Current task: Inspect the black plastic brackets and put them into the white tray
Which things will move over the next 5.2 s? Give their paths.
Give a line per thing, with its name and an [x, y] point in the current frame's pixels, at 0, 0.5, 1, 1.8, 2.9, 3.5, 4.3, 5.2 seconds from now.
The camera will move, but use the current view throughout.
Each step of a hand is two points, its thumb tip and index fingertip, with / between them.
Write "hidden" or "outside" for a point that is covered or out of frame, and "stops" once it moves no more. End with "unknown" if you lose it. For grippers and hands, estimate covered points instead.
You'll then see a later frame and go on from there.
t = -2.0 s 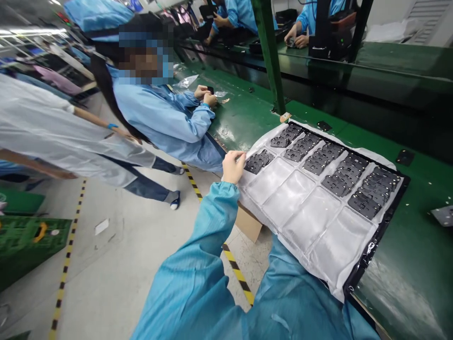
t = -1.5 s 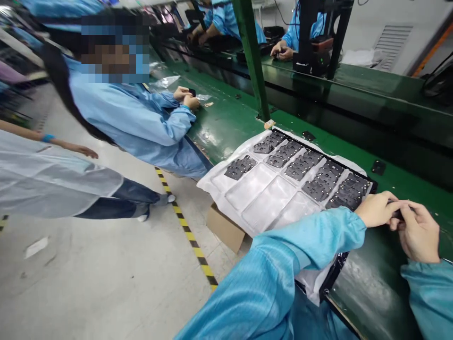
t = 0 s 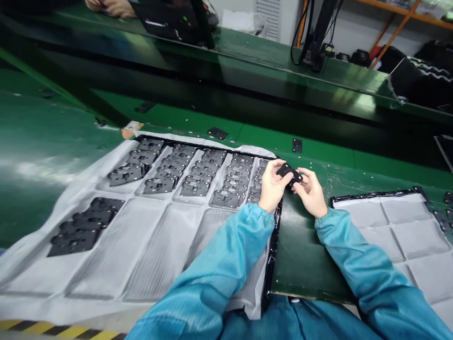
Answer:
black plastic bracket: [290, 174] [295, 176] [300, 178] [298, 177] [298, 177] [297, 175] [301, 177] [297, 176]
left hand: [294, 174]/[285, 163] [298, 176]/[291, 170] [303, 181]/[296, 174] [300, 178]/[293, 172] [300, 179]/[296, 172] [298, 177]/[294, 171] [305, 179]/[299, 172] [292, 171]/[294, 170]
right hand: [297, 183]/[299, 172] [306, 178]/[307, 169] [310, 175]/[309, 177] [310, 174]/[310, 173] [310, 179]/[308, 173] [308, 180]/[307, 179] [312, 173]/[308, 171] [308, 175]/[304, 172]

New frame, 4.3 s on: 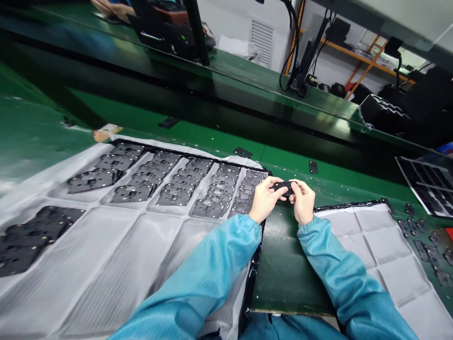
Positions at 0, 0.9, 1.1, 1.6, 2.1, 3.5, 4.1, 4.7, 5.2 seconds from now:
black plastic bracket: [285, 188] [281, 187] [280, 185] [280, 187] [282, 188] [281, 193] [284, 190] [239, 187] outside
left hand: [288, 189]/[283, 183] [276, 182]/[279, 181] [276, 183]/[278, 181] [277, 181]/[278, 181] [279, 186]/[279, 176] [272, 184]/[273, 182] [278, 185]/[279, 180] [230, 174]/[232, 162] outside
right hand: [294, 184]/[291, 182] [290, 185]/[288, 183] [289, 186]/[287, 184] [290, 186]/[288, 184] [292, 186]/[290, 184] [289, 189]/[288, 188] [291, 187]/[289, 187] [288, 190]/[280, 193] [260, 217]/[258, 208]

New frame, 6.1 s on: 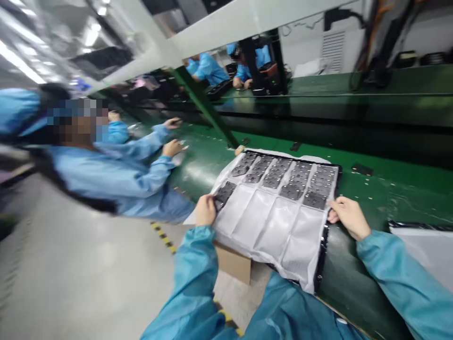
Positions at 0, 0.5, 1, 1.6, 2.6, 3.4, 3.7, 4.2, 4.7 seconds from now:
black plastic bracket: [362, 170] [362, 170] [374, 153] [356, 186] [359, 187] [358, 187] [359, 187] [360, 190] [355, 184]
left hand: [209, 202]/[212, 199] [353, 166]/[358, 164] [382, 161]/[382, 155] [371, 183]/[358, 177] [371, 191]/[357, 184] [371, 190]/[362, 179] [369, 191]/[364, 186] [371, 192]/[369, 189] [371, 190]/[362, 180]
right hand: [326, 200]/[332, 207] [343, 200]/[341, 205] [341, 196]/[338, 199] [372, 185]/[371, 184] [381, 188]/[375, 185] [382, 188]/[381, 187] [380, 189]/[378, 191] [380, 189]/[378, 193] [374, 185]/[369, 185]

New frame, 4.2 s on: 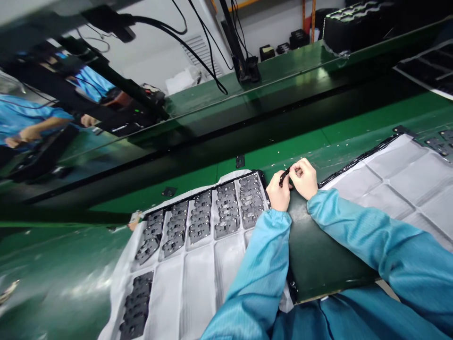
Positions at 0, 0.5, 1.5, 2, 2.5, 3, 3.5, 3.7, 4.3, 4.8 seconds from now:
left hand: [288, 176]/[287, 173] [287, 174]/[278, 169] [279, 173]/[282, 171] [272, 172]/[278, 173] [272, 176]/[278, 175] [275, 176]/[277, 171] [275, 177]/[277, 173] [277, 178]/[278, 171] [280, 181]/[278, 171] [276, 173]/[280, 170]
right hand: [293, 169]/[293, 172] [286, 169]/[285, 170] [291, 166]/[288, 167] [284, 172]/[284, 173] [284, 174]/[285, 175] [285, 172]/[286, 173] [284, 174]/[285, 174] [285, 172]/[287, 172] stops

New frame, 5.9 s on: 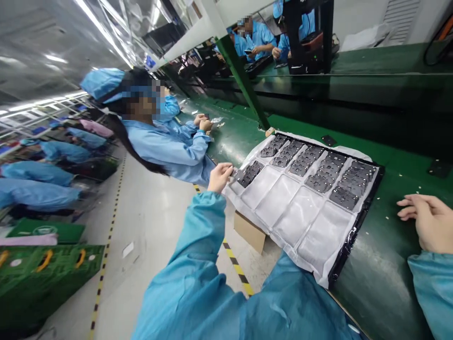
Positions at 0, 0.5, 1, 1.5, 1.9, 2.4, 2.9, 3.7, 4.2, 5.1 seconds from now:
black plastic bracket: [238, 175] [238, 187] stops
black plastic bracket: [440, 169] outside outside outside [431, 205] [425, 207] [425, 206] [428, 201] [423, 199] [428, 200]
left hand: [240, 166]/[239, 165] [240, 166]/[240, 165] outside/[448, 167] outside [426, 211]/[428, 208] [425, 213]/[429, 209] [426, 212]/[430, 208] [423, 207]/[426, 204] [419, 205]/[419, 204] [430, 203]/[429, 198]
right hand: [414, 202]/[410, 200] [406, 206]/[403, 203] [432, 204]/[424, 206] unknown

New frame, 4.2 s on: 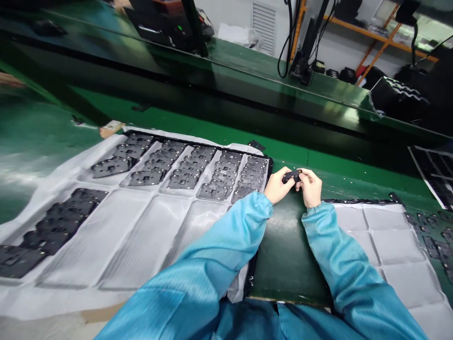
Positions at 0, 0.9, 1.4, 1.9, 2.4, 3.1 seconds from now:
left hand: [292, 180]/[292, 179] [296, 177]/[296, 173] [284, 168]/[288, 170] stops

